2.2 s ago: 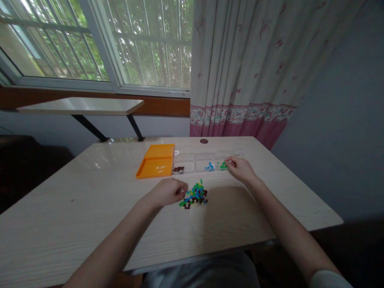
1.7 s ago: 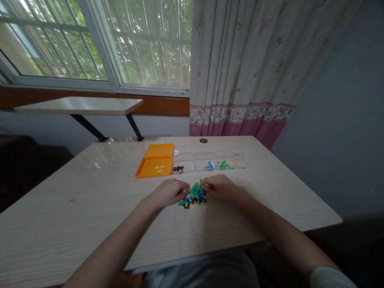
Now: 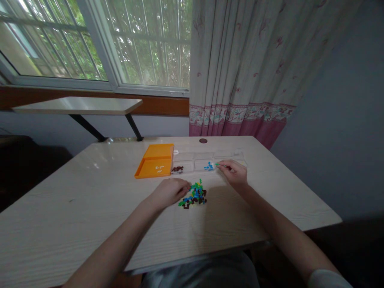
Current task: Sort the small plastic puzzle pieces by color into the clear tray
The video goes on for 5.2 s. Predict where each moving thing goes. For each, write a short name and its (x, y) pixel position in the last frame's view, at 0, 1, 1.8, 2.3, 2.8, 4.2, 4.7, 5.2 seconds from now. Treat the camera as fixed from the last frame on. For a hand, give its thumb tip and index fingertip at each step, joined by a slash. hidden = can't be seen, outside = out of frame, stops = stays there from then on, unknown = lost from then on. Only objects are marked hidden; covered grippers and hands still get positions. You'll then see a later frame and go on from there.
small green puzzle piece: (217, 165) (217, 164) (226, 163) hidden hidden hidden hidden hidden
small blue puzzle piece: hidden hidden hidden hidden (196, 186) (205, 174) (214, 167) (215, 167)
left hand: (187, 190)/(186, 193) (184, 191)/(185, 193) (184, 190)/(185, 192) (188, 186)/(191, 187) (192, 187)/(194, 187) (187, 184)/(190, 183) (187, 190)/(190, 191) (186, 190)/(189, 191)
right hand: (218, 166)/(217, 167) (218, 167)/(217, 166) (230, 161)/(227, 159) (202, 187)/(199, 185) (198, 188)/(197, 188) (207, 176)/(205, 176) (217, 168)/(214, 167) (217, 169)/(214, 168)

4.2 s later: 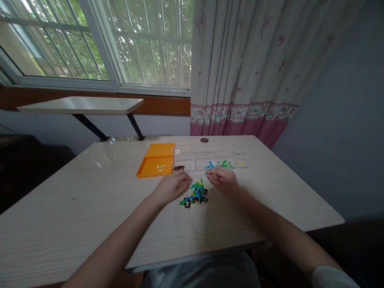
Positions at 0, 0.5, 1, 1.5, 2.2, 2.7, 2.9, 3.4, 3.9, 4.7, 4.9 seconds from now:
small blue puzzle piece: (206, 174) (216, 166) (216, 166) (215, 163) hidden hidden hidden hidden hidden hidden hidden
small green puzzle piece: hidden hidden hidden hidden hidden hidden (197, 182) (197, 183) (200, 182) (215, 168) (215, 167)
left hand: (189, 183)/(191, 182) (188, 189)/(191, 190) (188, 189)/(190, 190) (187, 189)/(189, 190) (188, 188)/(189, 189) (193, 181)/(192, 185) (196, 181)/(195, 185) (198, 182)/(195, 187) (195, 180)/(194, 183) (189, 187)/(190, 188) (188, 188)/(190, 189)
right hand: (209, 175)/(207, 176) (218, 167)/(216, 166) (218, 168)/(216, 167) (217, 164)/(216, 163) (208, 177)/(204, 177) (203, 183)/(200, 181) (200, 184)/(199, 182) (200, 186)/(198, 184) (204, 182)/(203, 182) (217, 169)/(214, 168) (217, 169)/(215, 168)

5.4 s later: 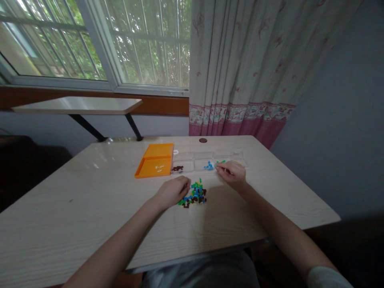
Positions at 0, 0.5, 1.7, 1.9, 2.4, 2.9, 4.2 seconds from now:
small yellow puzzle piece: hidden hidden (195, 181) (195, 181) (196, 182) (197, 182) (213, 166)
left hand: (189, 187)/(188, 189) (188, 186)/(186, 189) (196, 180)/(195, 185) (196, 181)/(196, 183) (195, 183)/(196, 186) (197, 182)/(196, 185) (192, 187)/(193, 185)
right hand: (218, 168)/(216, 167) (224, 163)/(223, 163) (198, 184)/(197, 183) (199, 184)/(197, 183) (198, 185)/(195, 183) (198, 184)/(197, 182) (216, 167)/(214, 168)

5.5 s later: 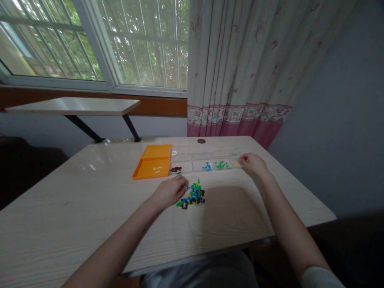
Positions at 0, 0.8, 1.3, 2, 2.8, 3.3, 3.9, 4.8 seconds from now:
small blue puzzle piece: hidden hidden (195, 186) (196, 186) (211, 170) (210, 169) (210, 167) (208, 166)
left hand: (186, 188)/(187, 188) (188, 187)/(188, 188) (195, 186)/(193, 191) (195, 186)/(193, 190) (190, 188)/(192, 186) stops
right hand: (242, 160)/(241, 161) (202, 185)/(201, 185) (198, 189)/(197, 187) (199, 189)/(198, 189) (212, 171)/(210, 171) (212, 171)/(211, 171) (211, 169)/(211, 168) (210, 170)/(207, 169)

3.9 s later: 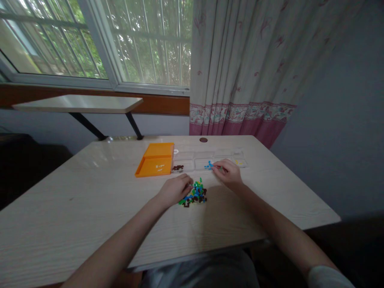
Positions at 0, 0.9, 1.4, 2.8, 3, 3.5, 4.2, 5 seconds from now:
small green puzzle piece: hidden hidden (196, 181) (215, 166) (215, 166) (215, 166) (224, 162) hidden
left hand: (191, 187)/(191, 186) (191, 184)/(191, 186) (195, 181)/(194, 184) (191, 187)/(193, 187) (191, 186)/(192, 187) (190, 184)/(191, 185) (191, 182)/(191, 184) (197, 181)/(193, 187)
right hand: (214, 168)/(213, 167) (212, 169)/(209, 168) (198, 185)/(198, 183) (216, 169)/(214, 167) (216, 169)/(214, 167) (216, 169)/(214, 167) (226, 162)/(225, 162) (199, 186)/(196, 181)

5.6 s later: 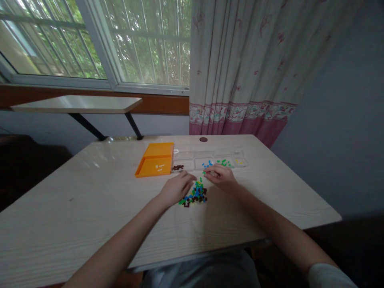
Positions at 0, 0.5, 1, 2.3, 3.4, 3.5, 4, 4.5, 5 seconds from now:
right hand: (206, 175)/(204, 173) (212, 171)/(210, 168) (212, 170)/(211, 168) (229, 159)/(226, 155) (207, 179)/(203, 179) (206, 179)/(203, 180) (200, 183)/(198, 180) (199, 184)/(198, 182) (206, 178)/(204, 178)

